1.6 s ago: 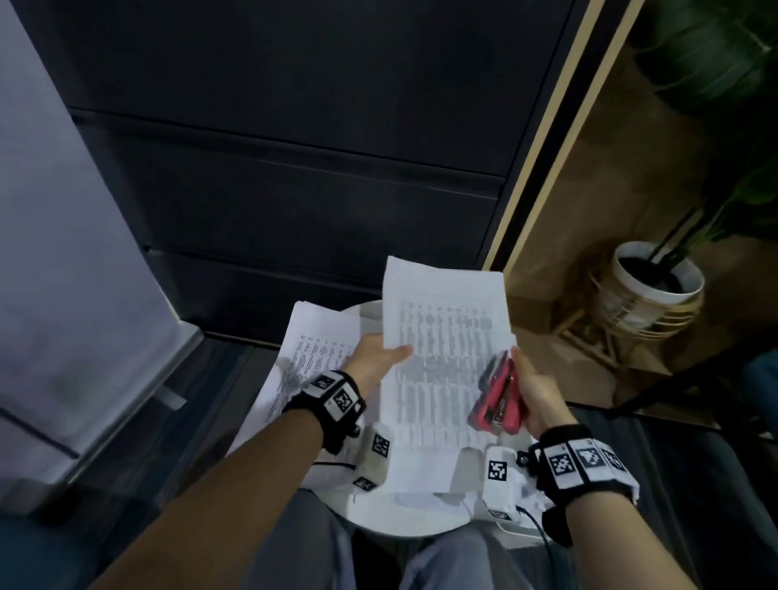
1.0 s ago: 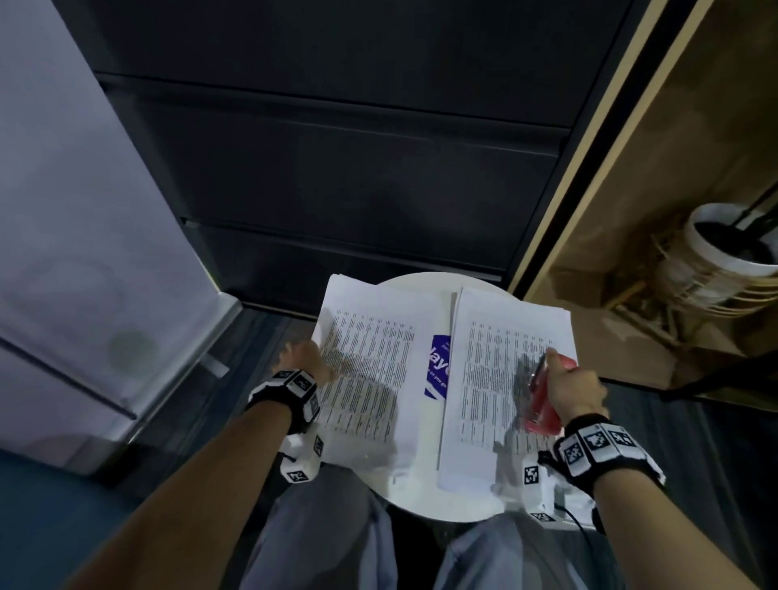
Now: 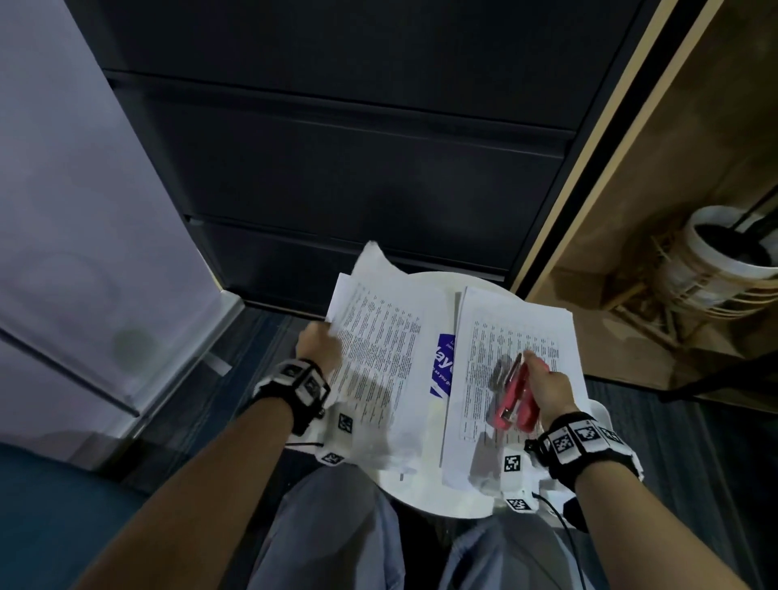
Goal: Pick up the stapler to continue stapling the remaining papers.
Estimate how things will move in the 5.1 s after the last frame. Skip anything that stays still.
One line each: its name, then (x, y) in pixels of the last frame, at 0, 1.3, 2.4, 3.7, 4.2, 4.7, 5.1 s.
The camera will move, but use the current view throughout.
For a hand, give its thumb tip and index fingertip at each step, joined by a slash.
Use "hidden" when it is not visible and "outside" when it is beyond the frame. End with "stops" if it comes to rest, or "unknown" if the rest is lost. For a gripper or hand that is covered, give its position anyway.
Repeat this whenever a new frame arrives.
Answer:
red stapler: (517, 394) (476, 336) (461, 329) (492, 180) (513, 179) (545, 321) (579, 374)
set of printed sheets: (379, 355) (390, 355) (368, 349) hidden hidden (469, 333) (630, 339)
left hand: (332, 339)/(334, 337) (383, 293)/(360, 277) (382, 268)/(365, 263) (461, 292)/(435, 311) (447, 318)/(451, 324) (390, 273)/(396, 261) (484, 287)/(488, 276)
right hand: (522, 350)/(519, 382) (488, 281)/(484, 293) (459, 266)/(455, 285) (534, 78)/(514, 161) (571, 81)/(541, 159) (575, 252)/(542, 282) (589, 311)/(563, 332)

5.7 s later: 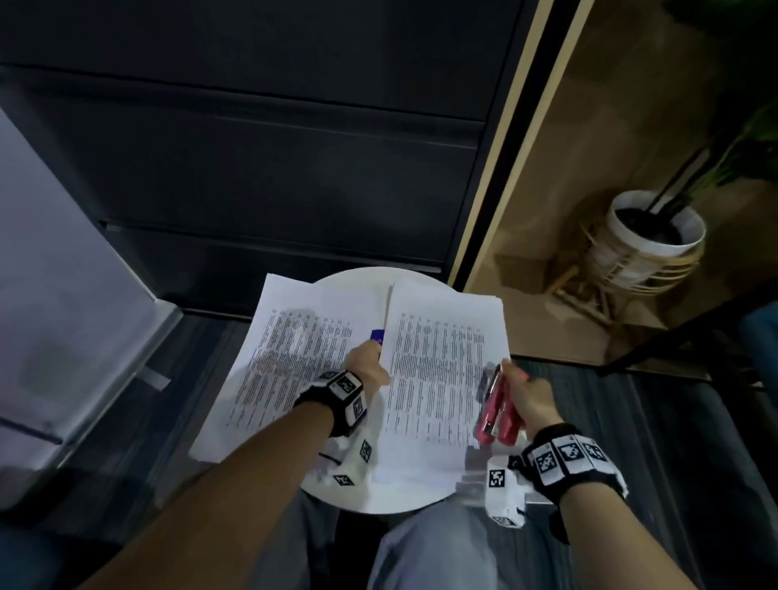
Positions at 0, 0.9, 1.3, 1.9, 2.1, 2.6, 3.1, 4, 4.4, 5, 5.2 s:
red stapler: (497, 408) (425, 390) (424, 390) (390, 368) (363, 332) (347, 299) (443, 204) (447, 180) (403, 179) (411, 190) (416, 202)
set of printed sheets: (440, 380) (364, 379) stops
set of printed sheets: (289, 365) (289, 365) (290, 369) (263, 347) (241, 319) (205, 288) (254, 316) (275, 370) (270, 439) (285, 457) (282, 469)
left hand: (386, 380)/(380, 360) (273, 366)/(236, 349) (264, 362)/(229, 336) (252, 337)/(252, 324) (229, 316)/(237, 301) (240, 289)/(236, 268) (275, 281)/(270, 279) (324, 303)/(334, 292) (352, 337)/(360, 333) (361, 348)/(366, 341) (360, 353)/(365, 341)
right hand: (503, 363)/(500, 392) (419, 357)/(416, 373) (416, 357)/(416, 376) (398, 327)/(382, 347) (372, 287)/(351, 312) (350, 251)/(344, 260) (467, 168)/(453, 175) (472, 96)/(444, 142) (442, 74)/(414, 138) (444, 94)/(417, 168) (455, 116)/(425, 175)

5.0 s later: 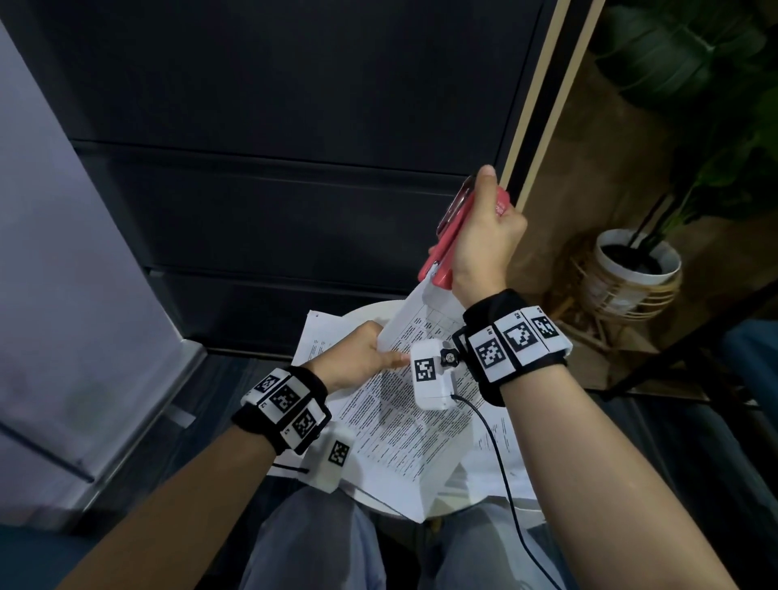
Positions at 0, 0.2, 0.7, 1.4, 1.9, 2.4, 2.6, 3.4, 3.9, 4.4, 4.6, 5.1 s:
red stapler: (459, 231) (460, 239) (490, 319) (525, 391) (484, 389) (456, 405) (456, 407) (398, 332) (402, 347) (481, 206) (469, 229) (450, 233)
set of printed sheets: (407, 401) (408, 408) (401, 340) (494, 376) (462, 369) stops
set of printed sheets: (321, 353) (321, 353) (321, 353) (321, 353) (321, 353) (352, 385) (347, 381) (332, 292) (342, 314) (366, 333) (382, 350) (401, 395)
left hand: (412, 356)/(414, 351) (410, 361)/(414, 351) (385, 307)/(352, 307) (443, 398)/(436, 393) (386, 365)/(355, 340) (342, 394)/(286, 356) (334, 393)/(290, 362) (291, 306)/(297, 295) (325, 315)/(312, 311) (348, 317)/(353, 306) (367, 324)/(373, 317) (407, 357)/(409, 349)
right hand: (481, 169)/(465, 216) (487, 181)/(468, 221) (513, 263)/(491, 289) (537, 349)/(533, 373) (507, 349)/(498, 372) (462, 364)/(457, 388) (461, 367)/(456, 391) (403, 286)/(393, 310) (401, 305)/(407, 311) (513, 154)/(499, 166) (496, 173)/(478, 191) (485, 169)/(464, 214)

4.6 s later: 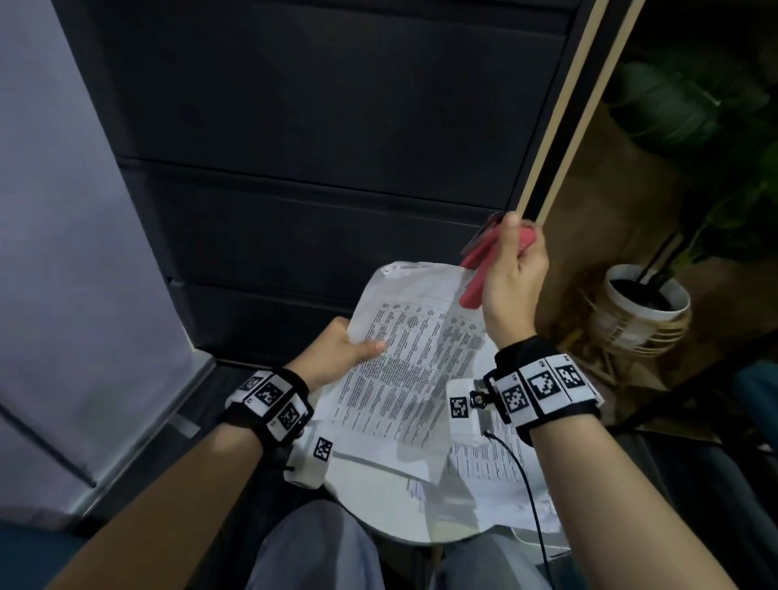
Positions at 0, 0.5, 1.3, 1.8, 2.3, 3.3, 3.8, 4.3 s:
red stapler: (490, 259) (472, 262) (503, 354) (533, 412) (522, 431) (508, 446) (441, 385) (375, 356)
set of printed sheets: (404, 369) (418, 413) (400, 367) (485, 400) (476, 421) (459, 412) stops
left hand: (386, 343)/(391, 337) (422, 377)/(423, 370) (376, 357)/(372, 347) (457, 383)/(446, 379) (442, 399)/(419, 379) (433, 427)/(418, 410) (455, 394)/(448, 387) (385, 359)/(377, 362)
right hand: (517, 210)/(499, 225) (507, 205)/(486, 245) (523, 300)/(503, 325) (541, 367)/(534, 389) (523, 387)/(527, 410) (521, 404)/(516, 429) (459, 341)/(440, 369) (438, 412)/(456, 378)

